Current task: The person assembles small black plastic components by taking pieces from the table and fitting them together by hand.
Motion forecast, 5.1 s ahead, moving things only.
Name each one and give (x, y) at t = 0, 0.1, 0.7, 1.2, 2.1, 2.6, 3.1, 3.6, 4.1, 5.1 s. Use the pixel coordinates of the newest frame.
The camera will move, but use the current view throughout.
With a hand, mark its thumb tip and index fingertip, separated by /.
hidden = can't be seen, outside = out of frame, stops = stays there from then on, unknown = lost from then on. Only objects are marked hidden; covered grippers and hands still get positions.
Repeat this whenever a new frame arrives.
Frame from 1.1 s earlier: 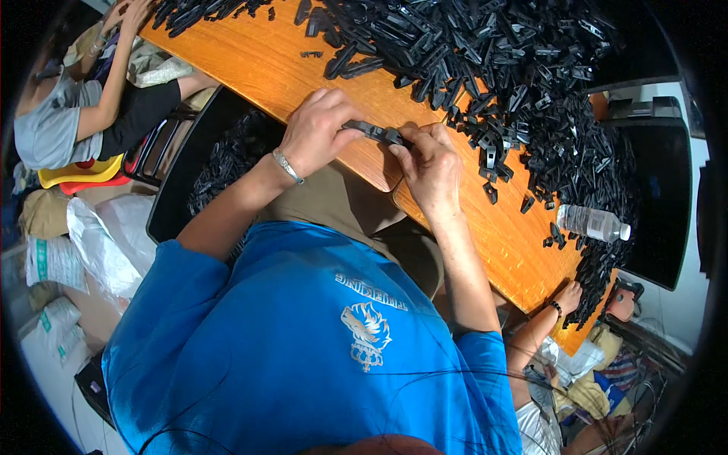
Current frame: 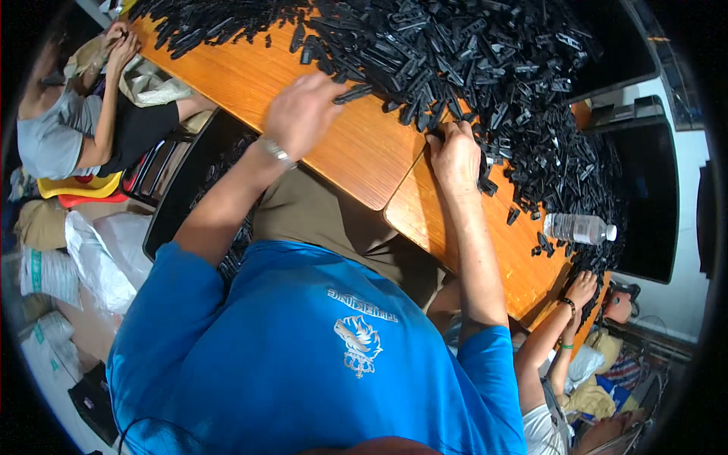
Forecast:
long black plastic clip piece: (353, 93) (358, 92) (364, 122) (359, 145) (323, 150) hidden hidden hidden hidden hidden
short black plastic clip piece: (437, 134) (437, 134) (407, 159) (396, 162) (343, 154) hidden hidden hidden hidden hidden
long black plastic clip piece: (331, 86) (331, 86) (331, 86) (331, 86) (331, 86) (335, 85) (343, 103) (362, 155) (348, 147) hidden
short black plastic clip piece: hidden hidden hidden hidden hidden (447, 148) (414, 151) (393, 166) (377, 152) hidden
left hand: (337, 108)/(339, 93) (352, 101)/(354, 87) (358, 135)/(356, 123) (344, 137)/(354, 129) (313, 156)/(308, 147) (332, 98)/(327, 85) (335, 109)/(330, 104) (347, 160)/(358, 148) (343, 153)/(342, 141) (255, 130)/(265, 118)
right hand: (433, 137)/(443, 129) (435, 139)/(444, 131) (400, 160)/(406, 151) (396, 172)/(401, 156) (351, 161)/(351, 150) (452, 156)/(450, 140) (422, 161)/(415, 144) (401, 176)/(393, 154) (383, 161)/(381, 142) (430, 147)/(433, 136)

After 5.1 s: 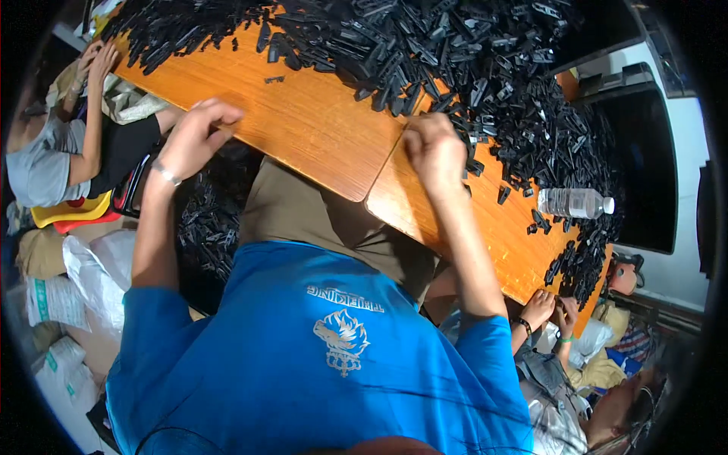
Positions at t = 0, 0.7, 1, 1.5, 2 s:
long black plastic clip piece: hidden (348, 87) (336, 92) (328, 130) (322, 129)
short black plastic clip piece: hidden (409, 140) (388, 156) (363, 134) (340, 127)
left hand: (229, 136)/(237, 122) (340, 86)/(340, 80) (336, 100)/(330, 95) (320, 134)/(320, 123) (322, 137)/(322, 126)
right hand: (409, 133)/(411, 121) (402, 144)/(410, 133) (383, 167)/(387, 146) (365, 146)/(371, 131) (341, 138)/(346, 128)

